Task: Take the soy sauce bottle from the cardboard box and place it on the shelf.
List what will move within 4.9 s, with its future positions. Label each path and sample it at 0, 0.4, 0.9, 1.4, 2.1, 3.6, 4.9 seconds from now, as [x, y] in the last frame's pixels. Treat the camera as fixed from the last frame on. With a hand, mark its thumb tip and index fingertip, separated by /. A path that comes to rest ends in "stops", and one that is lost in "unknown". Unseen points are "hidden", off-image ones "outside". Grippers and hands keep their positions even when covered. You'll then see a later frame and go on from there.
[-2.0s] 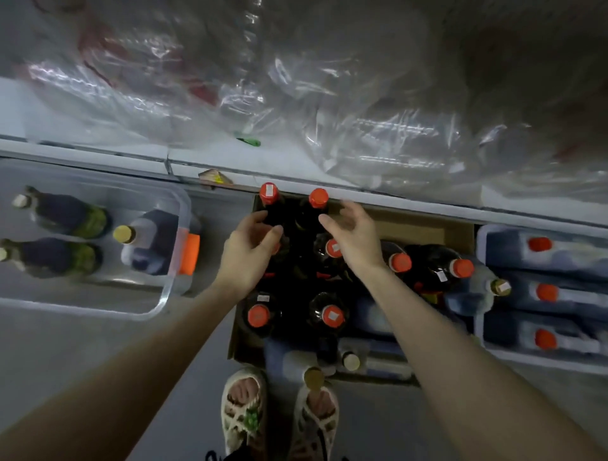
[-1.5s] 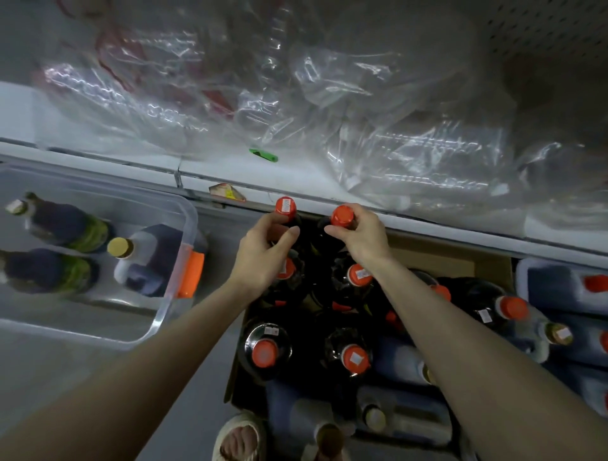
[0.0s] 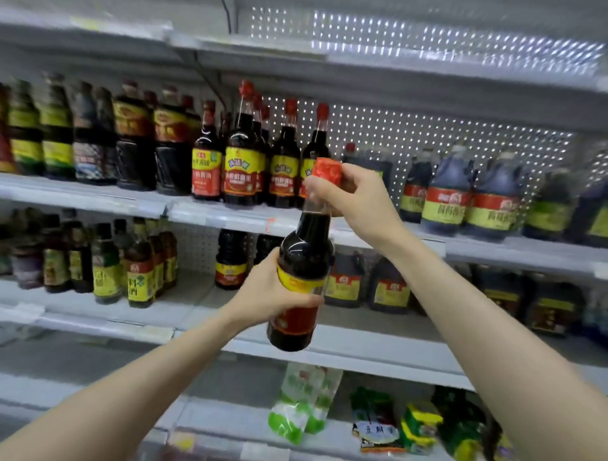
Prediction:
slim red-capped soy sauce bottle: [306, 259] [290, 196] [258, 131] [268, 125] [271, 142] stops
left hand: [322, 297]/[306, 251] [310, 236]/[289, 197] [280, 172]/[266, 134] [280, 162]/[273, 125] [278, 161]/[262, 134] [261, 152]/[261, 146] [261, 155]/[265, 150]
right hand: [304, 179]/[312, 186] [278, 164]/[285, 155] [255, 105]/[259, 105] [267, 103]/[268, 98] [266, 104]/[278, 116] [276, 150]/[286, 143] [285, 154]/[290, 154]

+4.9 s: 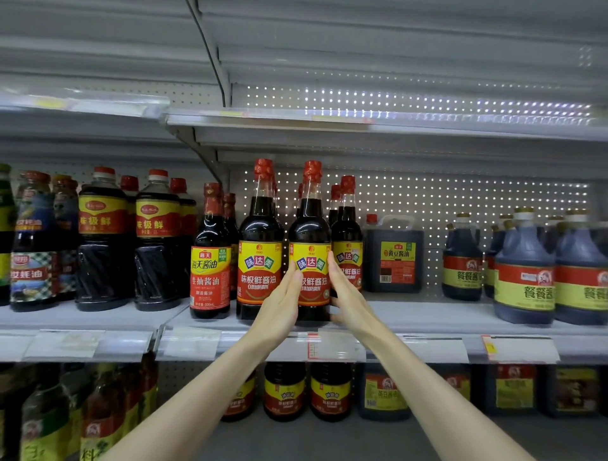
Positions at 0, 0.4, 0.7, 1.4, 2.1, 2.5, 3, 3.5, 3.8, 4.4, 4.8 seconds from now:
left hand: [302, 266]/[297, 254] [299, 265]/[299, 255] [297, 267]/[296, 255] [293, 264]/[302, 257] [297, 265]/[303, 259] [296, 265]/[307, 260] [304, 278]/[300, 265] [372, 454]/[354, 418] outside outside outside
right hand: [329, 259]/[326, 253] [328, 258]/[324, 254] [326, 259]/[323, 255] [327, 259]/[320, 255] [328, 260]/[323, 256] [330, 260]/[321, 256] [341, 273]/[343, 259] [408, 435]/[395, 408] outside outside outside

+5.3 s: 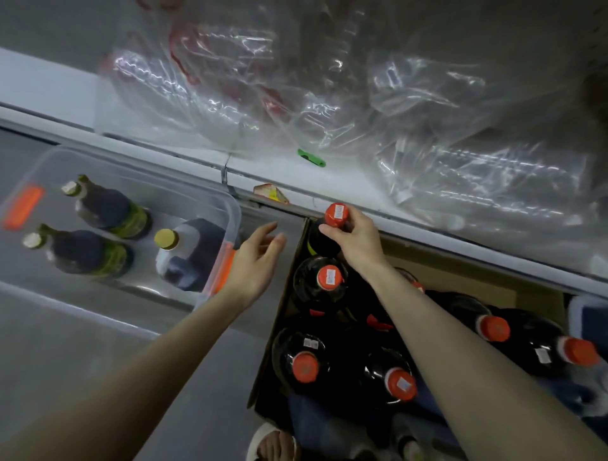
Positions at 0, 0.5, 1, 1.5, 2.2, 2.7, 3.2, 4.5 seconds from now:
slim red-capped soy sauce bottle: [325, 236] [518, 145] hidden hidden hidden hidden hidden hidden
left hand: [280, 233]/[277, 219] [343, 160]/[328, 146] unknown
right hand: [319, 225]/[327, 208] [436, 138]/[454, 99] unknown

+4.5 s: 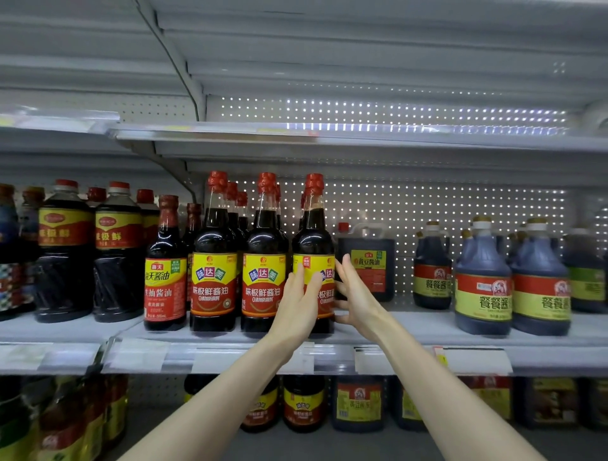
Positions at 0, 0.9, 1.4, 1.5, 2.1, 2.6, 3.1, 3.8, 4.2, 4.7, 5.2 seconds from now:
left hand: [318, 266]/[303, 252] [300, 267]/[311, 270] [301, 270]/[314, 273] [298, 270]/[311, 272] [298, 271]/[312, 274] [296, 270]/[307, 273] [296, 271]/[308, 272] [312, 296]/[307, 288] [364, 391]/[348, 367] outside outside
right hand: [344, 254]/[325, 259] [342, 259]/[326, 261] [340, 263]/[321, 266] [339, 264]/[319, 265] [336, 267]/[319, 270] [335, 268]/[318, 271] [335, 268]/[319, 271] [361, 287]/[355, 281] [405, 377]/[391, 367] outside outside

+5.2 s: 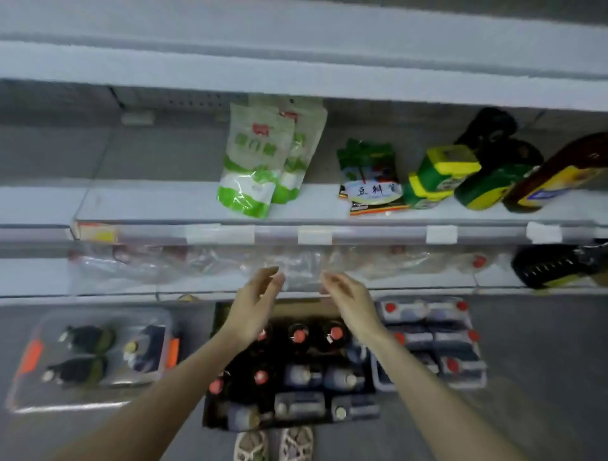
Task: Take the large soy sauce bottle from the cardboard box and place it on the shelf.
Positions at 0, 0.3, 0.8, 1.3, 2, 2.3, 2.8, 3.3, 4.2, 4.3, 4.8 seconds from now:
large soy sauce bottle with red handle: [298, 341] [298, 341] [298, 341] [294, 340] [288, 331] [295, 324] [281, 261] hidden hidden hidden outside
left hand: [281, 273]/[282, 271] [274, 323]/[278, 324] [271, 345]/[273, 343] [274, 343]/[275, 342] [272, 336]/[273, 337] [288, 340]/[275, 312] [291, 308]/[265, 165] unknown
right hand: [322, 278]/[317, 281] [307, 323]/[304, 325] [295, 342]/[294, 352] [294, 337]/[292, 346] [285, 313]/[292, 320] [294, 298]/[310, 297] [221, 26]/[298, 113] unknown

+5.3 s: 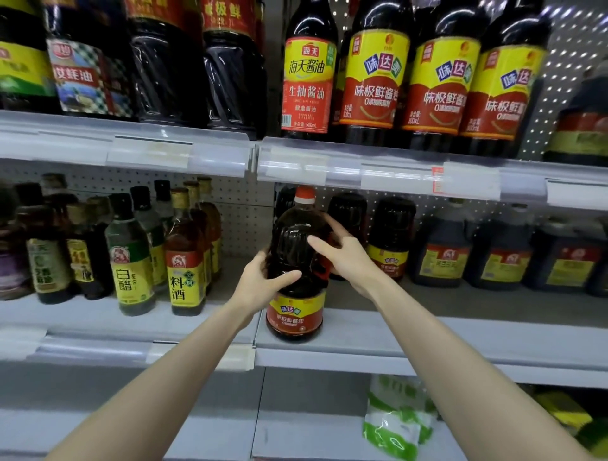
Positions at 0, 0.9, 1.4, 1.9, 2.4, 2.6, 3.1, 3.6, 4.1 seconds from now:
large soy sauce bottle with red handle: [299, 266] [298, 262] [296, 252] [295, 247] stops
left hand: [300, 271]/[285, 245] [287, 275]/[282, 258] [287, 263]/[273, 250] [290, 256]/[275, 245] stops
right hand: [308, 234]/[318, 210] [314, 272]/[325, 250] [311, 260]/[323, 240] [310, 254]/[320, 238] [311, 257]/[320, 245] stops

